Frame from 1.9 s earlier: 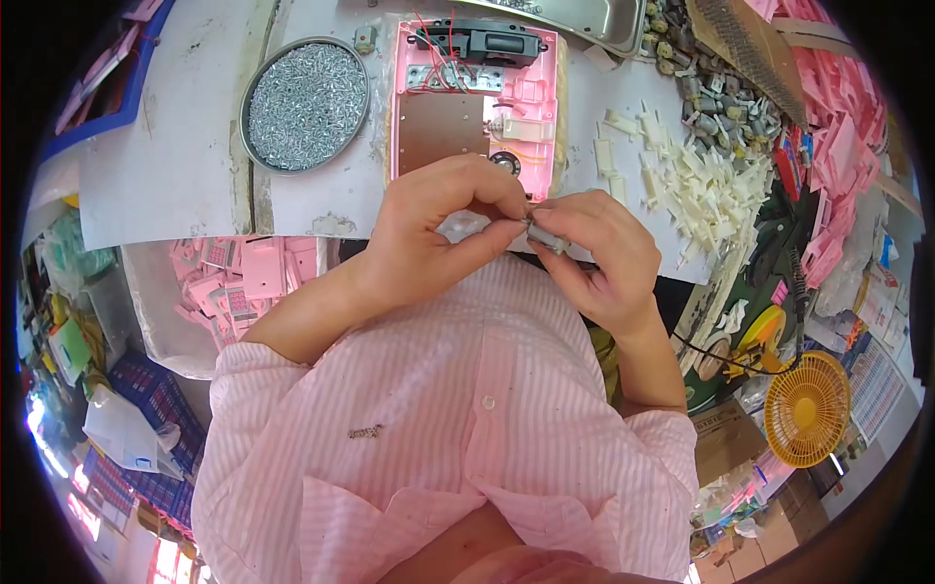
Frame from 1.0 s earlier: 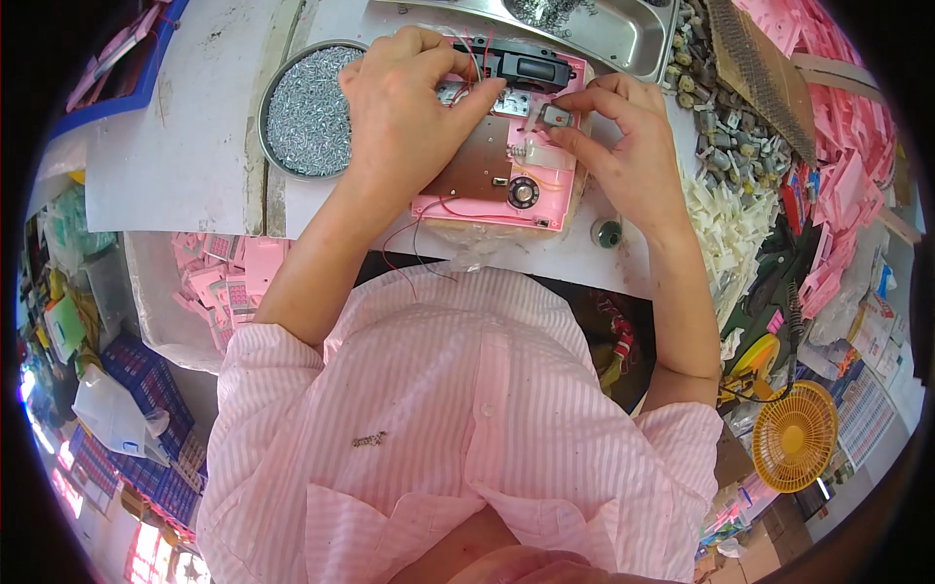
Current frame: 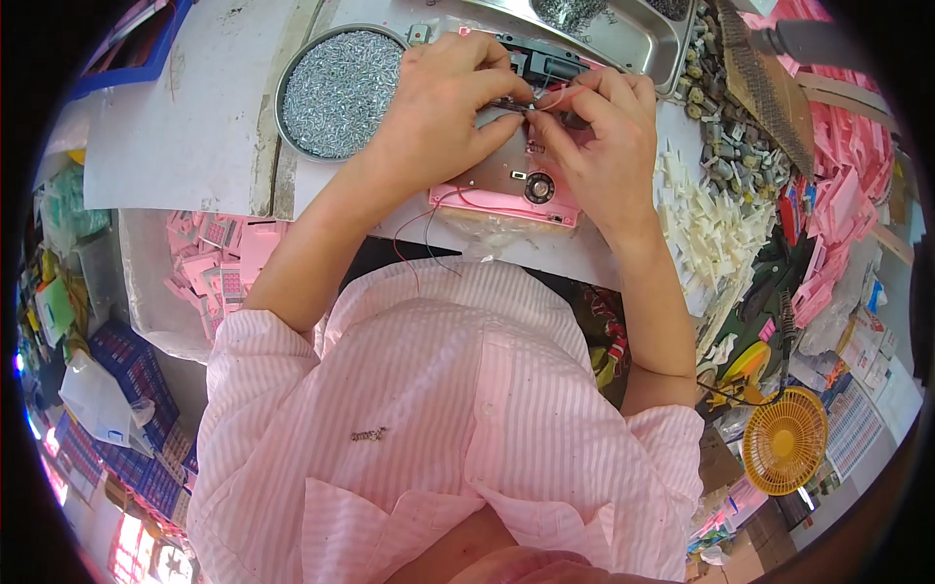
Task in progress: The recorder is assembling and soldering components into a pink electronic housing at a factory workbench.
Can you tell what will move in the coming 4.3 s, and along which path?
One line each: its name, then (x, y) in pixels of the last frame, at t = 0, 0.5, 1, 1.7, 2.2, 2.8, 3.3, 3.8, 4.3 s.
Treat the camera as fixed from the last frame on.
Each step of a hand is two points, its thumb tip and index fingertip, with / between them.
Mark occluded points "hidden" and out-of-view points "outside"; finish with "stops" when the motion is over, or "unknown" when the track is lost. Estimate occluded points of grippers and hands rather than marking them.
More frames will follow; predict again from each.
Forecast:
black soldering iron: (787, 327) (787, 327) (788, 346) (788, 360) (650, 149) (658, 247) (653, 238) stops
left hand: (513, 115)/(513, 90) (544, 131)/(571, 95) (540, 112)/(548, 106) (561, 126)/(558, 120) (550, 140)/(551, 137) (565, 125)/(562, 115) stops
right hand: (542, 118)/(550, 106) (583, 146)/(589, 133) (754, 310)/(760, 304) (764, 381)/(781, 360) (575, 144)/(616, 88) (645, 237)/(658, 218) (636, 228)/(650, 208) stops

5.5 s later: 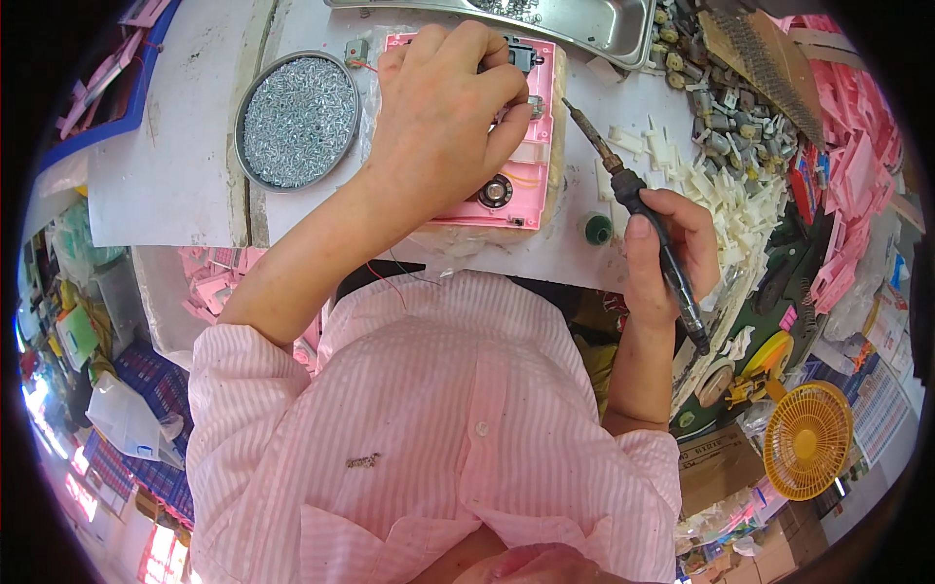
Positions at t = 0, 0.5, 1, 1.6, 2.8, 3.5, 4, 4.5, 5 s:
black soldering iron: (647, 223) (636, 220) (637, 221) (659, 225) (626, 120) (611, 173) (614, 171) (610, 160) (656, 195)
left hand: (518, 108)/(508, 102) (526, 113)/(513, 100) (526, 106)/(512, 98) (466, 96)/(445, 76) (473, 97)/(462, 92) (468, 85)/(454, 82) stops
right hand: (627, 218)/(648, 192) (611, 207)/(631, 183) (616, 214)/(635, 189) (641, 218)/(659, 197) (564, 125)/(612, 77) (570, 165)/(599, 138) (578, 167)/(597, 142) (572, 154)/(588, 129) (622, 188)/(650, 165)

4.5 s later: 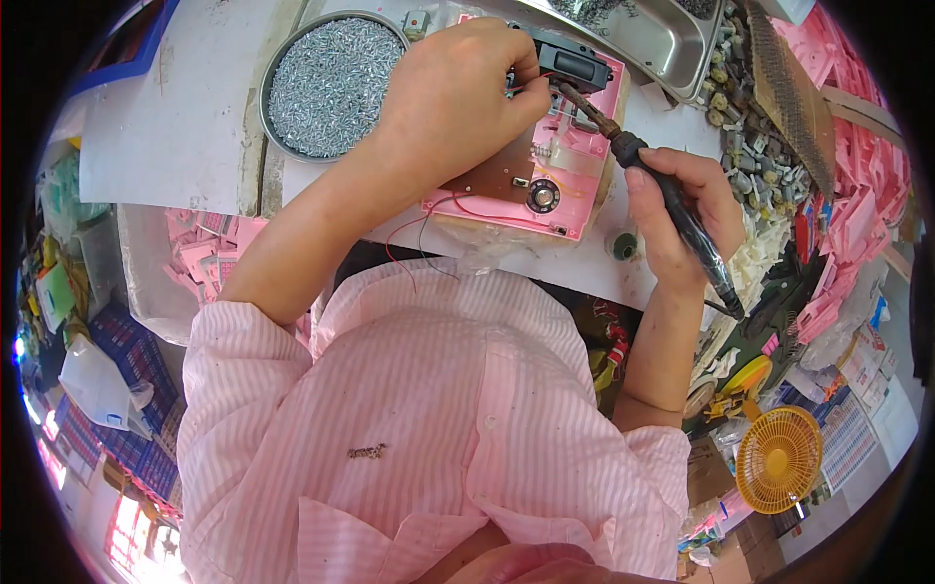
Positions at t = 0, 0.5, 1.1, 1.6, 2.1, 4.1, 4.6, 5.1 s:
black soldering iron: (660, 188) (697, 234) (729, 273) (742, 292) (683, 211) (667, 311) (666, 312) (773, 434)
left hand: (536, 84)/(515, 78) (537, 84)/(515, 77) (561, 165)/(557, 142) (558, 168)/(556, 161) (551, 159)/(549, 155) (535, 191)/(539, 180) (559, 204)/(543, 185) (525, 183)/(524, 171)
right hand: (627, 175)/(645, 155) (667, 216)/(694, 199) (707, 254)/(730, 242) (706, 284)/(741, 261) (575, 173)/(610, 116) (630, 292)/(644, 269) (621, 286)/(633, 261) (782, 419)/(785, 414)

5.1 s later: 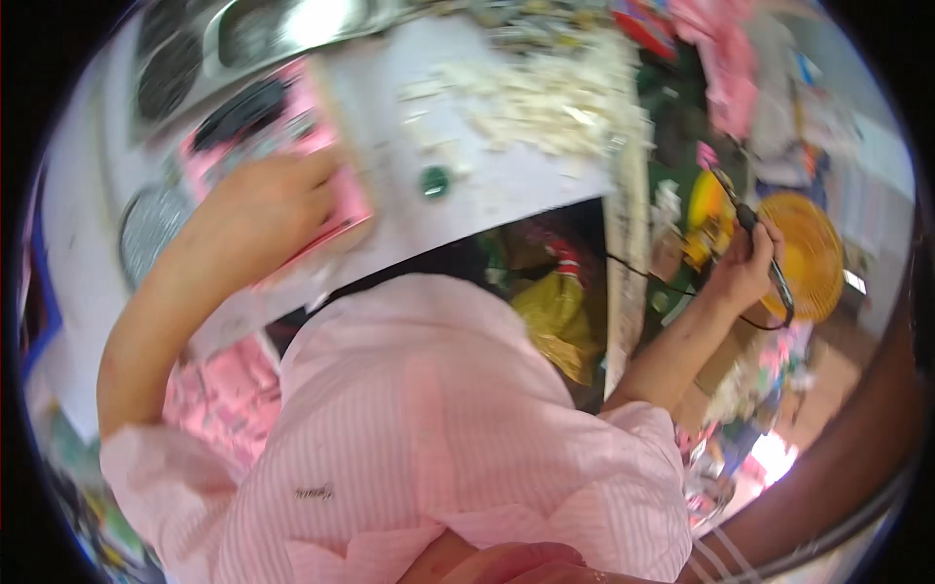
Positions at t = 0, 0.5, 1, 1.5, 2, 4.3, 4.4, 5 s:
black soldering iron: (760, 245) (753, 200) (702, 176) stops
pink plastic housing cover: hidden hidden hidden hidden hidden (258, 162) (258, 162) (250, 188)
left hand: (314, 206)/(310, 197) (311, 208)/(312, 196) (320, 196)/(313, 185) (285, 161)/(275, 135) (280, 162)/(293, 126) (276, 203)/(197, 145) (275, 203)/(196, 146) (259, 241)/(222, 211)
right hand: (759, 224)/(759, 217) (731, 171)/(732, 168) (402, 216)/(395, 188) (353, 184)/(357, 148) (328, 113)/(352, 104) (367, 173)/(377, 109) (366, 173)/(375, 111) (348, 189)/(324, 133)

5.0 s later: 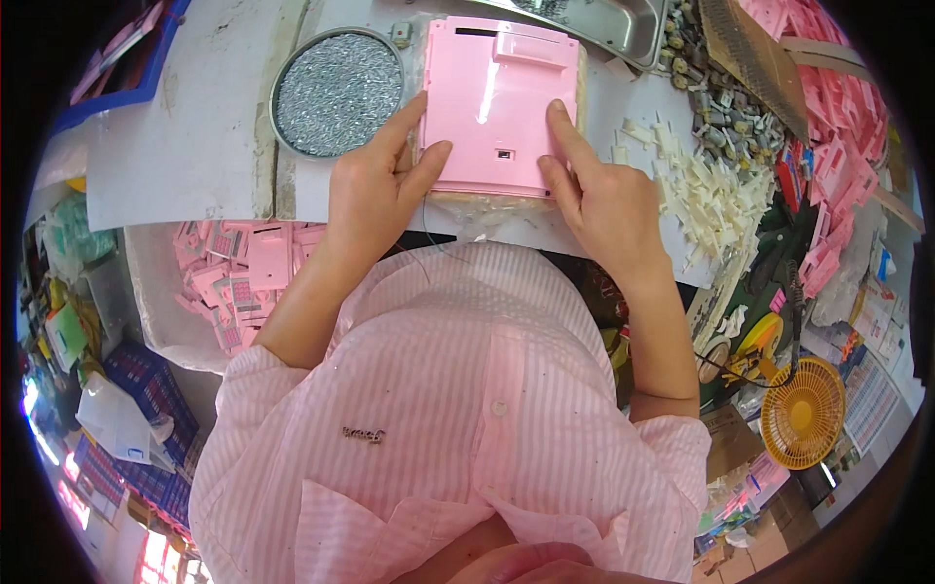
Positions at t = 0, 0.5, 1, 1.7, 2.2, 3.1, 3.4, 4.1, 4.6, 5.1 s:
gray electric screwdriver: hidden hidden (767, 21) (755, 213) (748, 176) (717, 263) (746, 252) (757, 231) (764, 238) (744, 134)
left hand: (445, 153)/(422, 105) (364, 89)/(358, 79) (342, 73)/(326, 75) (503, 175)/(497, 169) (505, 163)/(505, 153) (346, 67)/(331, 72) (344, 62)/(332, 64) (524, 195)/(527, 178) (532, 188)/(525, 174) (527, 163)/(506, 149)

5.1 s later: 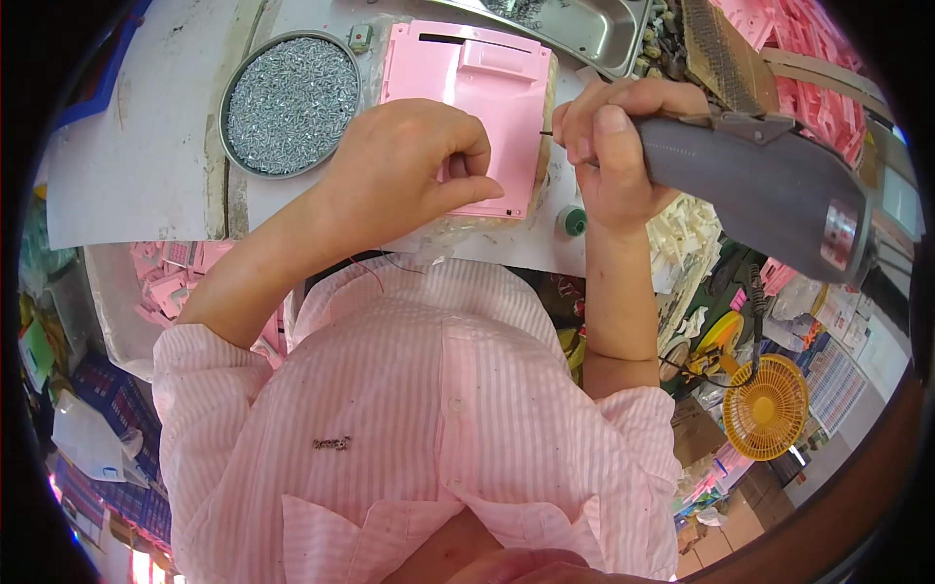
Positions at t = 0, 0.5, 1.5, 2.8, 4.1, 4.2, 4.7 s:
gray electric screwdriver: (723, 168) (799, 238) (759, 40) outside outside outside outside
left hand: (486, 182)/(465, 168) (513, 180)/(518, 162) (289, 88)/(274, 97) (326, 102)/(305, 105) (391, 107)/(359, 96) (393, 112)/(362, 99) (325, 82)/(301, 100)
right hand: (598, 108)/(630, 80) (732, 233)/(763, 114) unknown

